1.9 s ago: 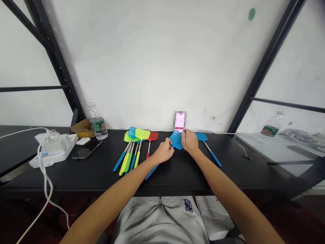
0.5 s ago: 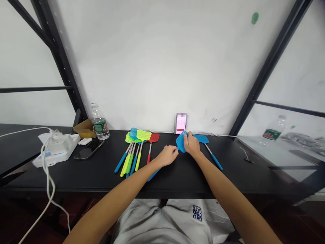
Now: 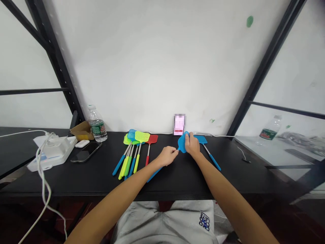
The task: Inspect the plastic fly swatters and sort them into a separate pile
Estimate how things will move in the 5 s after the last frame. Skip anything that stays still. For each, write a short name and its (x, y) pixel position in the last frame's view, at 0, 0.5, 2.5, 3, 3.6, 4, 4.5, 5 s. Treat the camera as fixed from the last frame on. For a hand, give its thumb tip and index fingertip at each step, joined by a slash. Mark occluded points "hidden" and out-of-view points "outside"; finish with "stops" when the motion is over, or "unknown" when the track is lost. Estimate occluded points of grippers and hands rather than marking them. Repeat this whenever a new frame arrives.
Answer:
blue fly swatter head: (183, 143) (184, 146) (186, 149) stops
blue telescopic fly swatter handle: (156, 172) (156, 171) (179, 145) (172, 154) (172, 150) (169, 149) (170, 149) (171, 151)
left hand: (180, 150)/(175, 158) (176, 150)/(172, 156) (169, 148)/(168, 150) (165, 151)/(164, 149) (166, 152)/(163, 150) (169, 150)/(168, 150) (171, 150)/(170, 150) (175, 151)/(174, 152)
right hand: (187, 135)/(188, 136) (187, 140)/(190, 143) (196, 135)/(196, 140) (186, 138)/(189, 143) (190, 136)/(190, 142) (191, 136)/(191, 141) unknown

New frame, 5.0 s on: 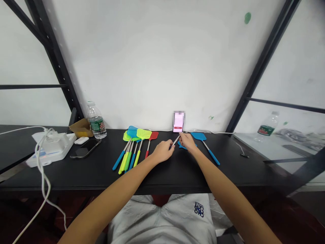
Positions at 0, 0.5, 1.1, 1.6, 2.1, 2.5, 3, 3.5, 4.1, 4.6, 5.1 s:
blue fly swatter head: (183, 144) (185, 145) (180, 147) (178, 148) (178, 147) (177, 145) (188, 135) stops
left hand: (174, 146)/(173, 147) (174, 150)/(172, 151) (171, 151)/(169, 150) (170, 151)/(167, 149) (170, 151)/(167, 150) (170, 150)/(168, 150) (171, 147)/(168, 150) (173, 148)/(169, 151) (173, 149)/(170, 151) stops
right hand: (181, 132)/(182, 139) (183, 144)/(193, 140) (178, 145)/(183, 145) (180, 141)/(183, 143) (183, 140)/(185, 145) (179, 138)/(182, 145) (196, 131)/(194, 136) stops

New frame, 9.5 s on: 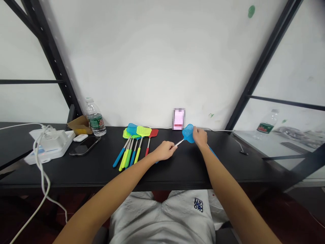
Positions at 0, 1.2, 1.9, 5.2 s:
blue fly swatter head: (189, 134) (191, 132) (186, 126) (201, 123)
left hand: (178, 147)/(172, 153) (179, 146)/(175, 153) (175, 141)/(173, 148) (170, 145)/(168, 146)

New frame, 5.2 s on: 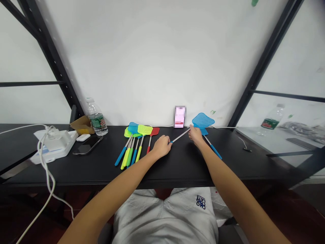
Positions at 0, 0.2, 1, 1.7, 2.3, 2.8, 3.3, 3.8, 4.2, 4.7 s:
blue fly swatter head: (203, 121) (203, 121) (188, 124) (200, 123) (204, 123) (204, 122) (198, 121) (190, 122) (189, 122) (185, 118)
left hand: (171, 143)/(170, 144) (171, 143)/(170, 144) (174, 140)/(173, 144) (173, 141)/(173, 145) (174, 142)/(173, 147) (173, 143)/(172, 147) (172, 142)/(173, 146) (171, 140)/(172, 144) (171, 140)/(171, 144) (173, 137)/(173, 142)

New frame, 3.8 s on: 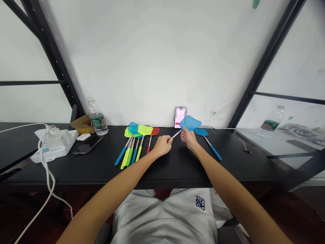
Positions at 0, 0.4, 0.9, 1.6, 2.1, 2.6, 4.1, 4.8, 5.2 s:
blue fly swatter head: (190, 123) (190, 123) (185, 119) (193, 116) (205, 129) (205, 132) stops
blue telescopic fly swatter handle: (170, 140) (169, 140) (169, 139) (194, 143) (224, 147) (218, 150) stops
red fly swatter: (155, 131) (155, 131) (155, 131) (155, 131) (155, 131) (155, 131) (158, 128) (174, 127) (179, 129)
left hand: (171, 140)/(172, 144) (171, 140)/(171, 144) (173, 137)/(173, 143) (176, 140)/(173, 143) (174, 141)/(172, 144) (169, 142)/(167, 141) (157, 139)/(156, 139) (168, 135)/(167, 140) (171, 138)/(169, 143)
right hand: (182, 126)/(187, 134) (182, 126)/(186, 135) (171, 132)/(174, 140) (190, 126)/(193, 131) (210, 137)/(215, 142) (210, 139)/(213, 141) (164, 137)/(167, 141) (168, 132)/(170, 139) (170, 131)/(171, 138)

